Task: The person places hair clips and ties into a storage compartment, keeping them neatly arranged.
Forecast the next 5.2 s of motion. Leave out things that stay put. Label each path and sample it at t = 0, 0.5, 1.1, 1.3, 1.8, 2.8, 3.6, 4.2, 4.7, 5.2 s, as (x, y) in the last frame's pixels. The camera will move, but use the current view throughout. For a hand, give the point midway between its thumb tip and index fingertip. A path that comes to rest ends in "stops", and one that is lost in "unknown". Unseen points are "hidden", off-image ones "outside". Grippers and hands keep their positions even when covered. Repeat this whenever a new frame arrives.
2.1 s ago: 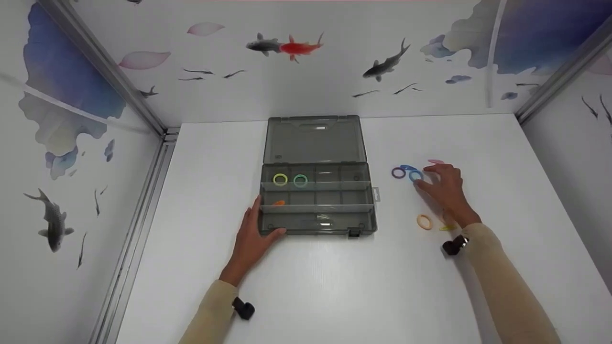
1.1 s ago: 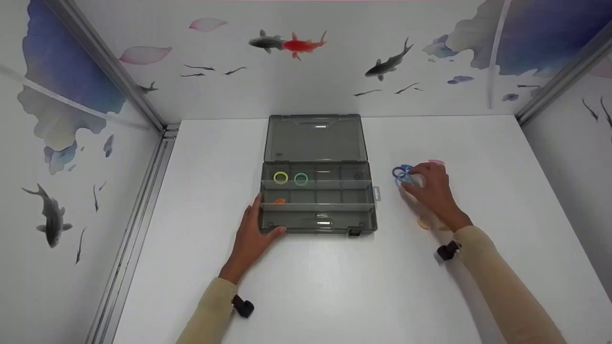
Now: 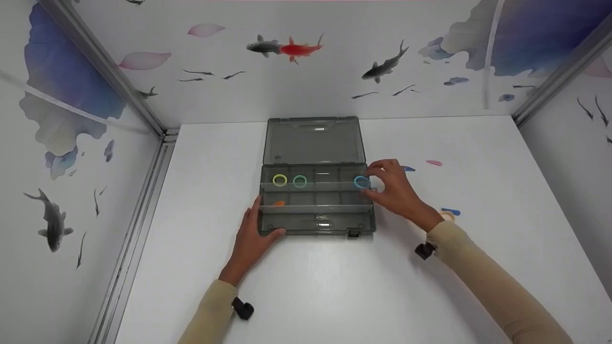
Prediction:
light blue hair tie: (362, 182) (345, 183) (333, 175) (329, 172) (325, 169) hidden (332, 181) stops
right hand: (366, 185) (349, 186) (338, 179) (334, 176) (330, 173) (322, 175) (341, 179) (364, 178) (384, 173) (398, 173)

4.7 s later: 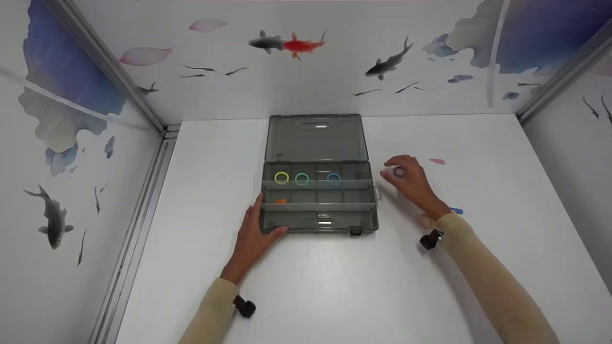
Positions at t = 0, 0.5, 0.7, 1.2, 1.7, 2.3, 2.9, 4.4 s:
purple hair tie: (399, 171) (399, 171) (400, 171) (400, 171) (401, 172) (395, 174) (383, 180) (362, 166)
right hand: (387, 171) (401, 171) (402, 173) (403, 174) (404, 175) (398, 177) (386, 183) (364, 170)

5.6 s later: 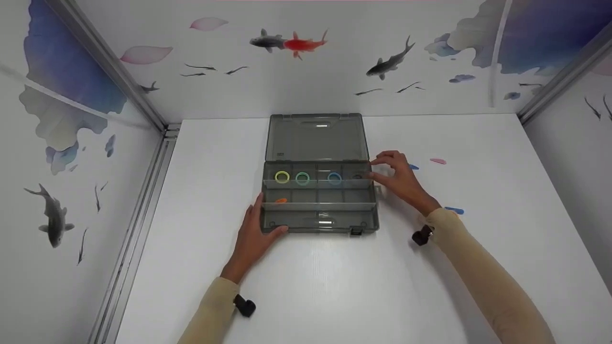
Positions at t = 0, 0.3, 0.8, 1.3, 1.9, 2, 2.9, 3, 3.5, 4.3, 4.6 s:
blue hair clip: (413, 167) (413, 167) (413, 167) (413, 167) (410, 166) (410, 166) (410, 166) (408, 165) (402, 167) (384, 176) (375, 181)
right hand: (373, 171) (383, 174) (400, 172) (408, 170) (414, 170) (414, 170) (415, 169) (414, 169) (408, 171) (390, 181) (380, 185)

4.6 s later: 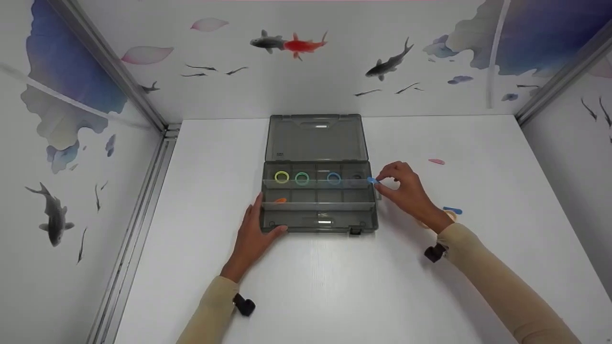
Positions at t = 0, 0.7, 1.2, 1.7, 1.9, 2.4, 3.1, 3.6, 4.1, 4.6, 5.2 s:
blue hair clip: (374, 181) (341, 190) (321, 193) (306, 193) (301, 194) (294, 193) (295, 201) stops
right hand: (379, 185) (348, 196) (329, 198) (313, 196) (309, 196) (303, 196) (301, 195) (313, 199) (336, 207) (360, 207) (391, 207)

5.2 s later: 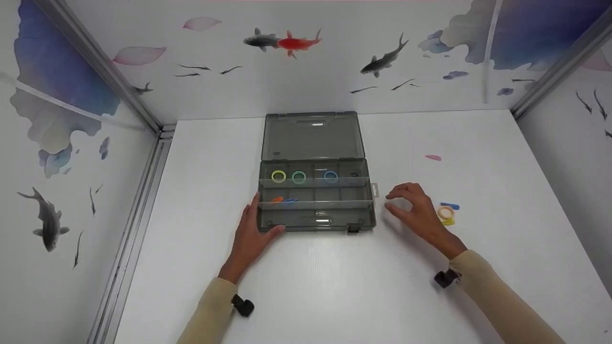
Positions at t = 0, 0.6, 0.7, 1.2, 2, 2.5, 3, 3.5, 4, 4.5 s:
peach hair tie: (423, 217) (423, 217) (423, 217) (423, 217) (423, 216) (410, 206) (385, 199) (366, 197) (354, 190) (342, 179)
right hand: (389, 204) (413, 214) (416, 215) (425, 218) (425, 218) (412, 209) (386, 201) (367, 200) (357, 193) (345, 183)

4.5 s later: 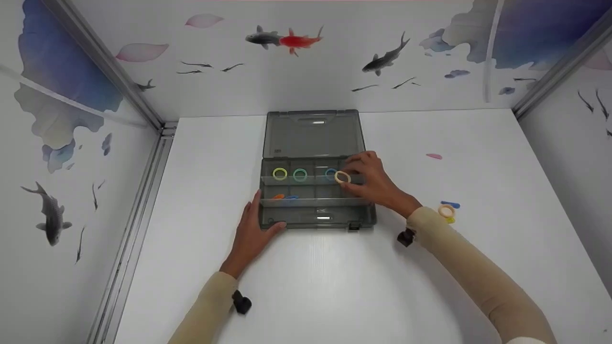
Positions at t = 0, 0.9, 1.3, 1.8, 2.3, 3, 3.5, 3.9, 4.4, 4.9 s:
peach hair tie: (342, 177) (328, 166) (321, 165) (317, 166) (316, 165) (318, 172) stops
right hand: (345, 181) (331, 169) (324, 169) (320, 169) (320, 169) (322, 167) (342, 165) (365, 163) (392, 162) (417, 160)

